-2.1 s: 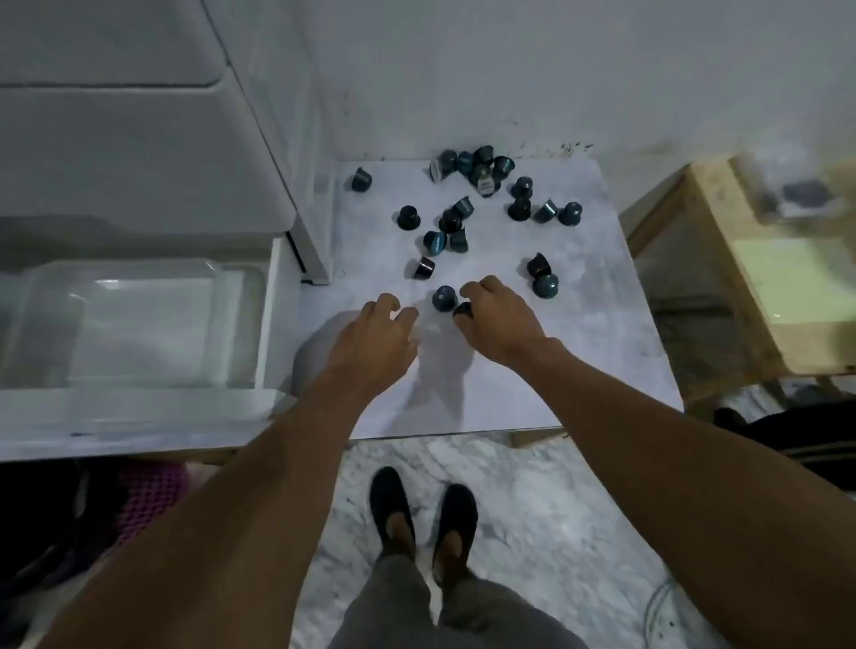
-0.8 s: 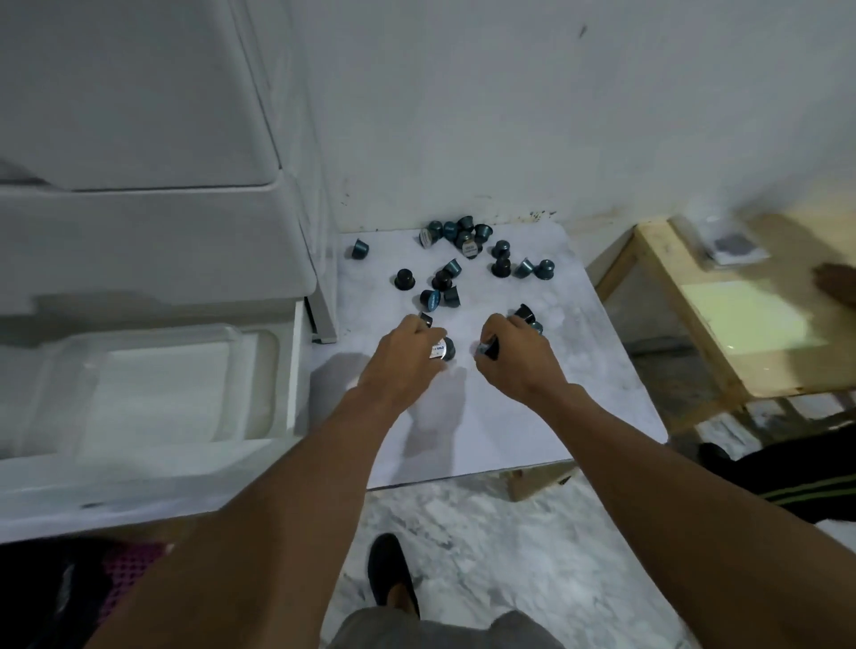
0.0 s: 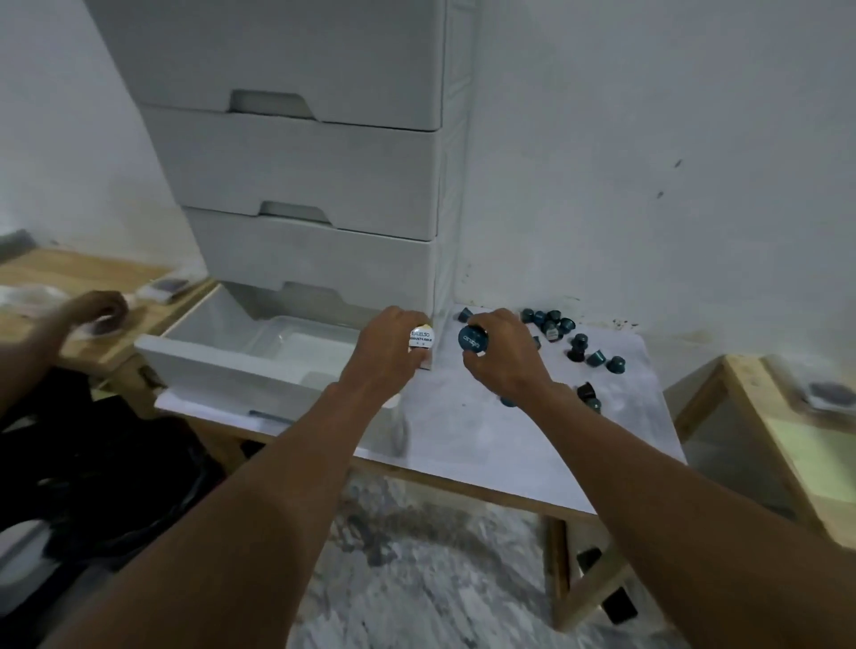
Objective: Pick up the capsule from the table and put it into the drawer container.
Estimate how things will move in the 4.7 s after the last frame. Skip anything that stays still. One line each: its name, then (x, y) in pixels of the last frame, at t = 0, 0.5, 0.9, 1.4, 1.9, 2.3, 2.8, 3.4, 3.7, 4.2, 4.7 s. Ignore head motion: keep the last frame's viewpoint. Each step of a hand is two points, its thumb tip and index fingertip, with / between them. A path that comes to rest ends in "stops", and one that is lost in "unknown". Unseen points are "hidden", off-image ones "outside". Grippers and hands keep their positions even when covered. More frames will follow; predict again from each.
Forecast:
dark capsule with white lid: (421, 336) (274, 320) (247, 319) (273, 345) (268, 366) (255, 376) (250, 379) hidden hidden hidden hidden
dark capsule with blue lid: (472, 339) (334, 321) (296, 322) (302, 349) (296, 368) (278, 380) (268, 380) hidden hidden hidden hidden
left hand: (427, 352)/(426, 328) (269, 328)/(275, 308) (243, 326)/(252, 308) (268, 344)/(283, 334) (263, 362)/(272, 357) (256, 367)/(264, 362) (253, 366)/(261, 361) (245, 313)/(255, 299) (248, 320)/(259, 296) (398, 384)/(413, 355) (499, 394)/(502, 375)
right hand: (471, 355)/(470, 338) (331, 336)/(329, 318) (293, 332)/(294, 313) (296, 352)/(297, 344) (295, 364)/(297, 358) (283, 375)/(282, 372) (271, 374)/(272, 372) (284, 324)/(307, 313) (297, 334)/(328, 320) (461, 410)/(494, 391) (552, 407)/(565, 388)

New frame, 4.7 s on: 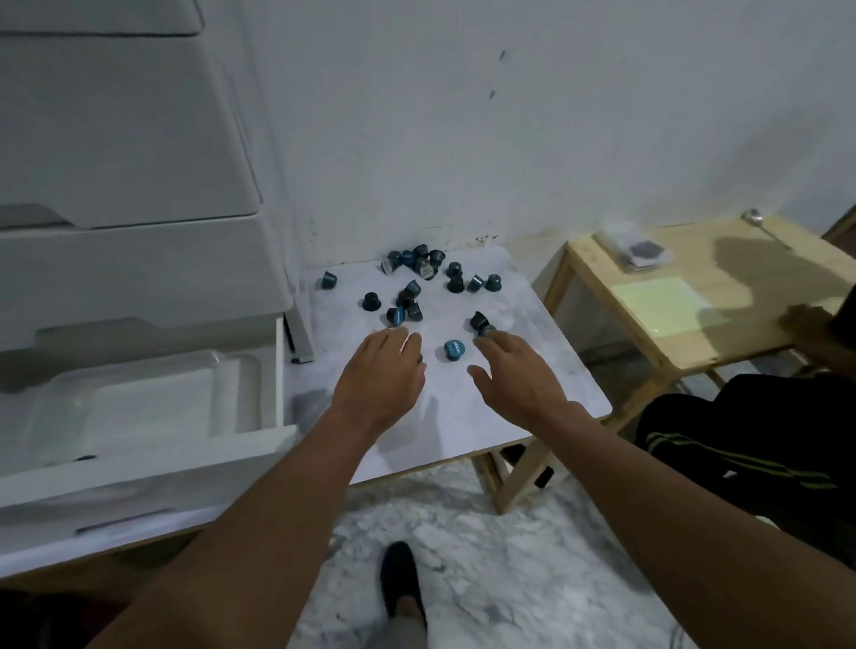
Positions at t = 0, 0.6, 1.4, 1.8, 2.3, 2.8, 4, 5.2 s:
teal capsule with white lid: (413, 353) (416, 350) (403, 344) (291, 364) (26, 458) (41, 407) (128, 453) hidden
teal capsule with blue lid: (453, 349) (446, 352) (447, 323) (348, 331) (144, 404) (135, 381) (163, 444) hidden
left hand: (414, 372)/(409, 349) (413, 373)/(415, 357) (417, 340)/(403, 329) (305, 375)/(281, 352) (30, 469)/(3, 426) (37, 416)/(34, 392) (122, 446)/(136, 433) (53, 389)/(55, 357)
right hand: (471, 364)/(476, 337) (450, 351)/(444, 342) (451, 328)/(438, 309) (347, 341)/(331, 306) (153, 421)/(124, 388) (130, 396)/(125, 372) (162, 432)/(160, 431) (147, 386)/(175, 359)

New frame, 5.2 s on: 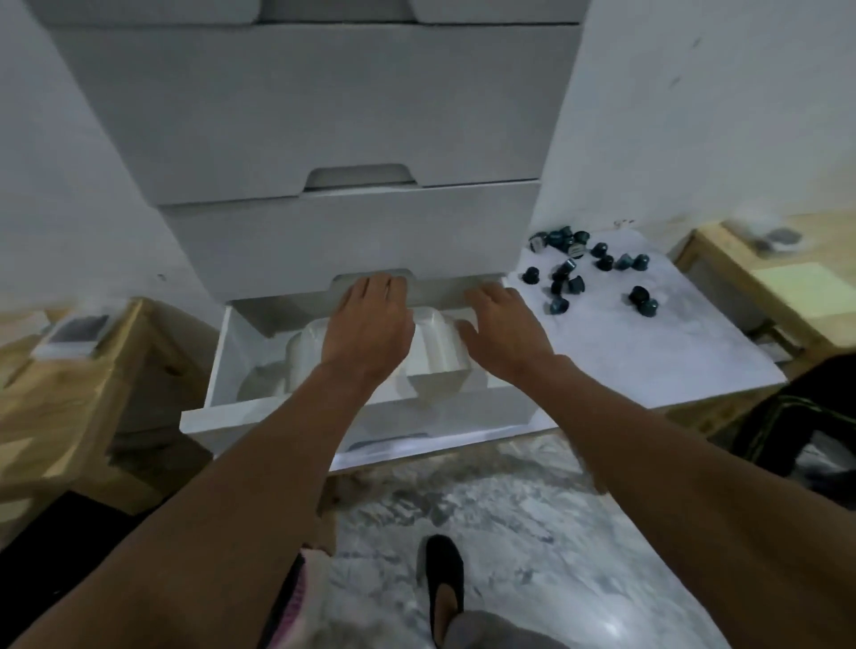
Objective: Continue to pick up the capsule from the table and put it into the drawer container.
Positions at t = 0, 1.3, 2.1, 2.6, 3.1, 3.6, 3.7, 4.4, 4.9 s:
dark capsule with blue lid: (639, 294) (639, 294) (637, 290) (632, 280) (642, 271) (578, 294) (551, 310) (414, 320) (384, 338)
teal capsule with blue lid: (647, 306) (647, 306) (656, 305) (672, 287) (662, 269) (604, 273) (582, 288) (446, 308) (420, 344)
left hand: (397, 316)/(393, 291) (656, 269)/(652, 264) (635, 289)/(635, 285) (643, 283)/(636, 265) (662, 280)/(640, 261) (588, 307)/(575, 291) (562, 322)/(549, 305) (422, 324)/(408, 309) (393, 351)/(386, 329)
right hand: (461, 318)/(470, 300) (688, 292)/(690, 284) (657, 299)/(660, 298) (665, 286)/(670, 279) (670, 278)/(656, 258) (608, 288)/(594, 260) (587, 300)/(572, 281) (451, 322)/(442, 306) (423, 350)/(410, 333)

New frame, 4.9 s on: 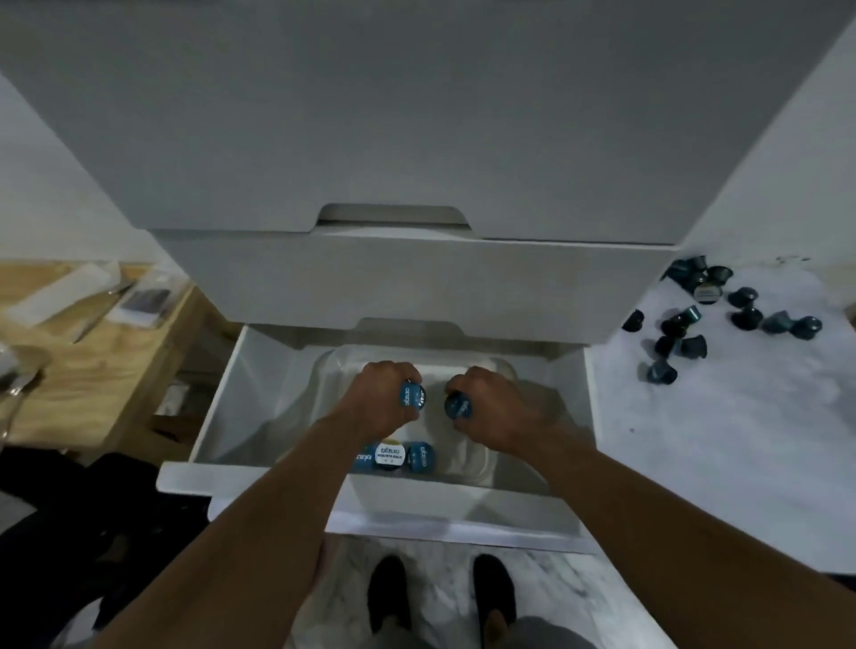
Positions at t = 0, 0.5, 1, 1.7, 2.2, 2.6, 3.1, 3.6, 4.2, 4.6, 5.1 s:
dark capsule with blue lid: (412, 395) (416, 409) (441, 432) (439, 459) stops
teal capsule with blue lid: (457, 405) (455, 411) (467, 429) (470, 460) stops
dark capsule with blue lid: (662, 373) (662, 373) (662, 373) (662, 373) (662, 373) (662, 373) (662, 373) (662, 373) (660, 371) (668, 369) (730, 368)
teal capsule with white lid: (693, 347) (693, 347) (693, 347) (693, 347) (693, 347) (693, 347) (693, 347) (693, 347) (692, 348) (705, 352) (771, 359)
left hand: (420, 414)/(418, 380) (420, 424)/(427, 393) (425, 421)/(441, 412) (426, 444)/(438, 432) (447, 399)/(445, 380) (619, 458)/(617, 434) (772, 418)/(759, 407) (711, 380)/(703, 367) (666, 380)/(665, 358) (681, 376)/(666, 359) (763, 381)/(733, 342)
right hand: (458, 417)/(448, 388) (453, 426)/(448, 401) (472, 422)/(462, 417) (468, 443)/(451, 399) (522, 401)/(526, 416) (717, 498)/(720, 479) outside/(855, 435) (798, 377)/(787, 359) (705, 351)/(685, 327) (715, 352)/(713, 347) (772, 384)/(763, 350)

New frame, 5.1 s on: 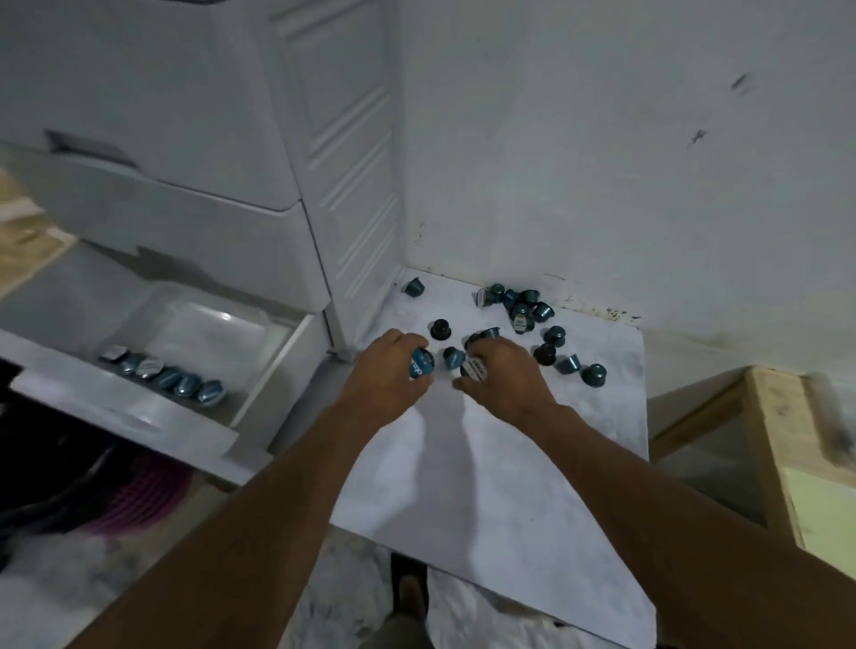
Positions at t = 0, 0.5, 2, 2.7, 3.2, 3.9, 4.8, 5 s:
dark capsule with blue lid: (421, 361) (232, 341) (158, 327) (155, 340) (142, 342) (130, 338) stops
teal capsule with white lid: (473, 368) (286, 339) (185, 331) (168, 338) (157, 345) (147, 347) stops
left hand: (431, 375)/(425, 338) (245, 358)/(231, 325) (135, 335)/(161, 319) (139, 334)/(158, 326) (131, 330)/(154, 321) (112, 332)/(137, 323) (98, 314)/(122, 290) (127, 362)/(153, 334)
right hand: (451, 384)/(466, 357) (265, 363)/(274, 323) (167, 340)/(184, 320) (158, 341)/(172, 330) (152, 342)/(163, 337) (142, 342)/(160, 336) (195, 355)/(231, 337) (227, 426)/(274, 398)

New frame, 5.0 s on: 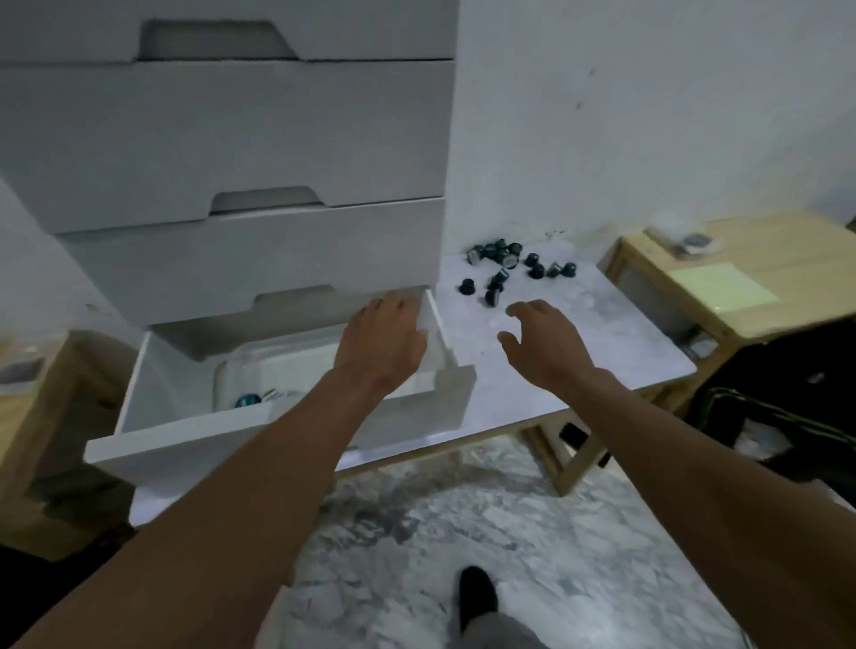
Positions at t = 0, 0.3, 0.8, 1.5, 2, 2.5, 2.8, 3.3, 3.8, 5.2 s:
teal capsule with blue lid: (492, 297) (492, 297) (492, 297) (489, 295) (487, 294) (488, 292) (500, 287) (525, 294) (449, 347) (284, 359)
dark capsule with blue lid: (496, 285) (496, 285) (496, 285) (496, 285) (496, 284) (509, 277) (531, 271) (578, 276) (499, 319) (326, 358)
left hand: (419, 326)/(411, 307) (507, 304)/(499, 286) (552, 283)/(540, 272) (499, 293)/(501, 285) (490, 289)/(483, 285) (497, 293)/(488, 281) (511, 289)/(498, 272) (546, 298)/(524, 279) (474, 349)/(445, 327) (291, 361)/(291, 343)
right hand: (504, 331)/(510, 307) (581, 314)/(583, 293) (597, 281)/(587, 264) (521, 277)/(508, 269) (499, 283)/(489, 279) (516, 279)/(507, 273) (535, 277)/(523, 264) (572, 284)/(577, 269) (500, 334)/(498, 313) (328, 369)/(318, 351)

